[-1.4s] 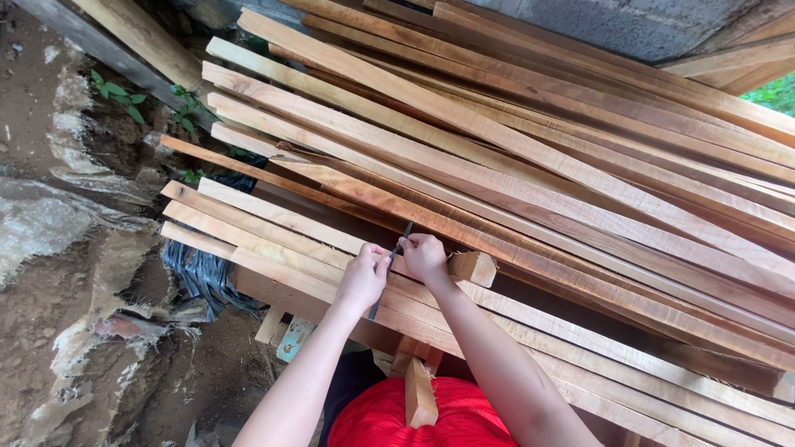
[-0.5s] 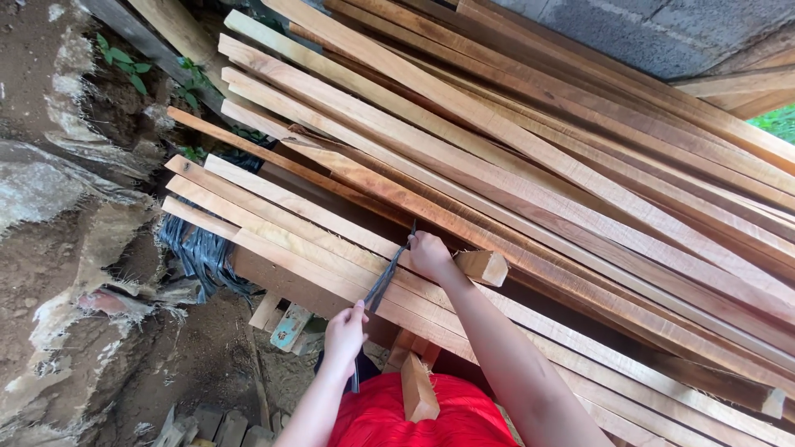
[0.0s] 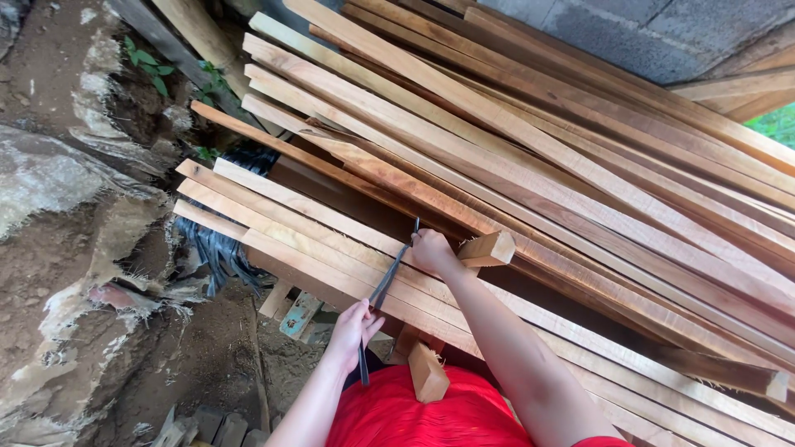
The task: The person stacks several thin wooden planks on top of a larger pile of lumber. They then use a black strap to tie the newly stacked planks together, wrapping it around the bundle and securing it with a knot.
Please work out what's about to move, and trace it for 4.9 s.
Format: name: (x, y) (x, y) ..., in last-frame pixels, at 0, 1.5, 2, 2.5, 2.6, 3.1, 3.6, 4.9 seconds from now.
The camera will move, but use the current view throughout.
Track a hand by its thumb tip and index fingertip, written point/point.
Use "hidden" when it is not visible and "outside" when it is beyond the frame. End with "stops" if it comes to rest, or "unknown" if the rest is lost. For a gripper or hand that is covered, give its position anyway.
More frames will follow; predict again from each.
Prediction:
left hand: (363, 302)/(364, 317) (395, 254)/(385, 266) (391, 279)/(383, 297) (386, 274)/(380, 286) (386, 272)/(380, 286) (379, 250)/(372, 261) (402, 263)/(386, 277) (396, 269)/(388, 278)

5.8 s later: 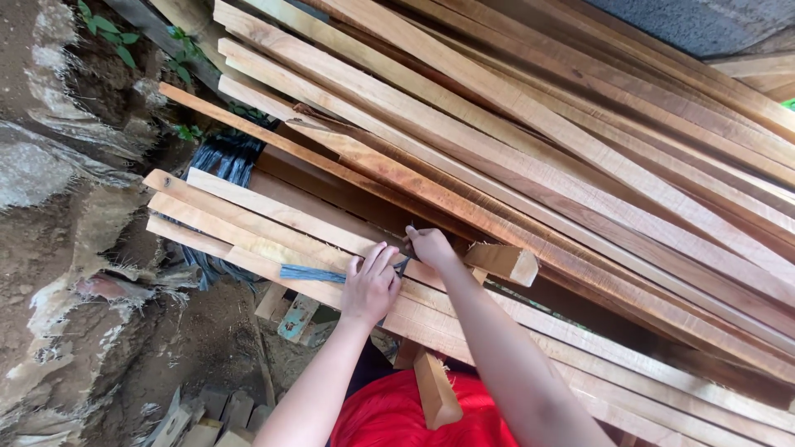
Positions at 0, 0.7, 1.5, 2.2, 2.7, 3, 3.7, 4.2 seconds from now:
black plastic strap: (401, 264) (407, 257) (407, 264) (400, 255) (408, 243) (400, 238) (396, 251) (395, 254)
left hand: (394, 276)/(392, 273) (402, 259)/(394, 265) (408, 275)/(401, 294) (407, 257)/(398, 243) (413, 262)/(408, 240) (405, 254)/(395, 236) (402, 261)/(400, 247) (399, 263)/(397, 248)

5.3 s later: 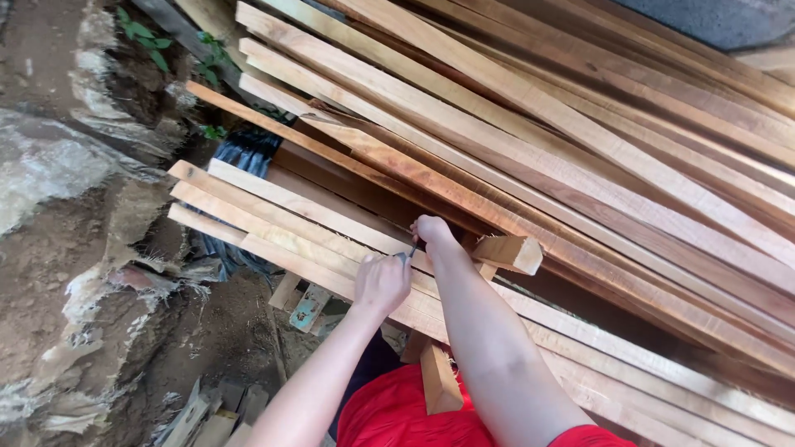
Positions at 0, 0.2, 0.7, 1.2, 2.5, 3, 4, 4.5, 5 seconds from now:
left hand: (407, 260)/(400, 275) (407, 262)/(399, 274) (405, 262)/(398, 275) (404, 261)/(398, 274) (408, 259)/(407, 249) (410, 265)/(402, 281) (384, 337)/(390, 364) (380, 343)/(383, 368) (383, 348)/(384, 371)
right hand: (419, 220)/(412, 226) (418, 222)/(411, 227) (417, 215)/(412, 228) (422, 215)/(418, 227) (424, 222)/(419, 223) (416, 217)/(410, 225) (419, 218)/(414, 226) (422, 216)/(417, 222) (419, 243)/(419, 250)

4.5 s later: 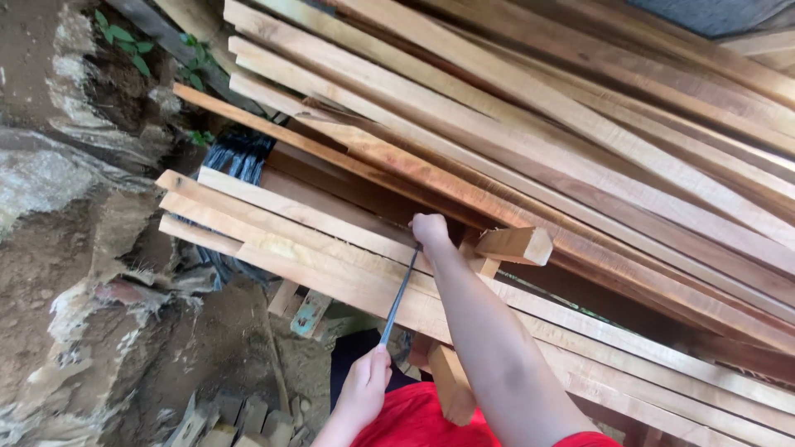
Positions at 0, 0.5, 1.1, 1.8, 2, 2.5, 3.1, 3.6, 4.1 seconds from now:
black plastic strap: (410, 264) (411, 254) (417, 253) (413, 245) (413, 244) (412, 242) (412, 248) (416, 255) (416, 253)
left hand: (381, 345)/(385, 370) (383, 351)/(386, 373) (397, 191)/(396, 220) (403, 244)/(402, 245) (402, 250)/(402, 246) (410, 238)/(404, 241) (412, 239)/(406, 242) (407, 235)/(402, 238) (411, 233)/(396, 233)
right hand: (416, 216)/(411, 223) (414, 243)/(415, 250) (418, 231)/(422, 237) (416, 234)/(411, 242) (416, 233)/(413, 242) (414, 242)/(413, 235) (410, 255)/(414, 253) (434, 274)/(443, 287) (419, 250)/(429, 243)

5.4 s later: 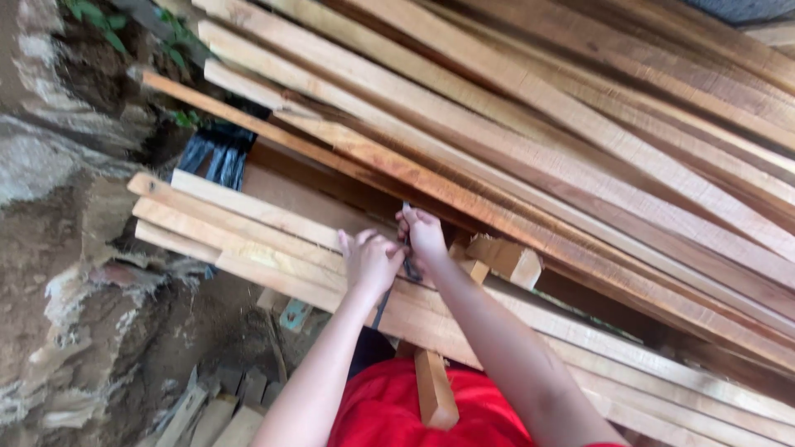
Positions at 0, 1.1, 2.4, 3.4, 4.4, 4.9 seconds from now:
black plastic strap: (400, 255) (403, 266) (412, 242) (406, 263) stops
bundle of thin pale wooden planks: (494, 332) (492, 339) (500, 337) (500, 338) (507, 332) (507, 346)
left hand: (403, 258)/(396, 264) (347, 282)/(359, 282) (410, 251)/(408, 252) (341, 298)/(291, 309) (354, 288)/(370, 287) (220, 265)/(201, 263)
right hand: (408, 209)/(402, 220) (378, 251)/(404, 262) (416, 217)/(410, 225) (376, 259)/(397, 255) (370, 267)/(401, 221) (205, 350)/(211, 324)

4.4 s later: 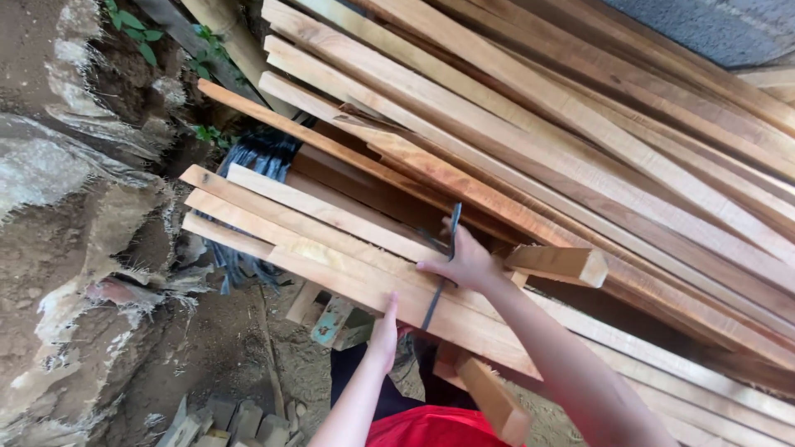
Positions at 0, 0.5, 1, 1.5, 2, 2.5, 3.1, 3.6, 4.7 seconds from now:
black plastic strap: hidden hidden (260, 278) (258, 281) (279, 298) (485, 311) (552, 349) (606, 359) (643, 395)
bundle of thin pale wooden planks: (547, 335) (547, 349) (547, 349) (547, 349) (547, 349) (547, 349) (547, 349) (547, 349) (542, 368)
left hand: (392, 297)/(401, 299) (256, 275)/(236, 273) (252, 273)/(246, 271) (247, 283)/(245, 278) (260, 313)/(267, 303) (391, 352)/(394, 346) (453, 334)/(450, 309) (448, 333)/(445, 302) (666, 392)/(610, 361)
right hand: (419, 270)/(441, 229) (255, 352)/(259, 327) (263, 285)/(273, 277) (271, 275)/(283, 274) (276, 311)/(277, 303) (491, 336)/(495, 337) (553, 368)/(545, 366) (600, 368)/(587, 367) (643, 419)/(601, 415)

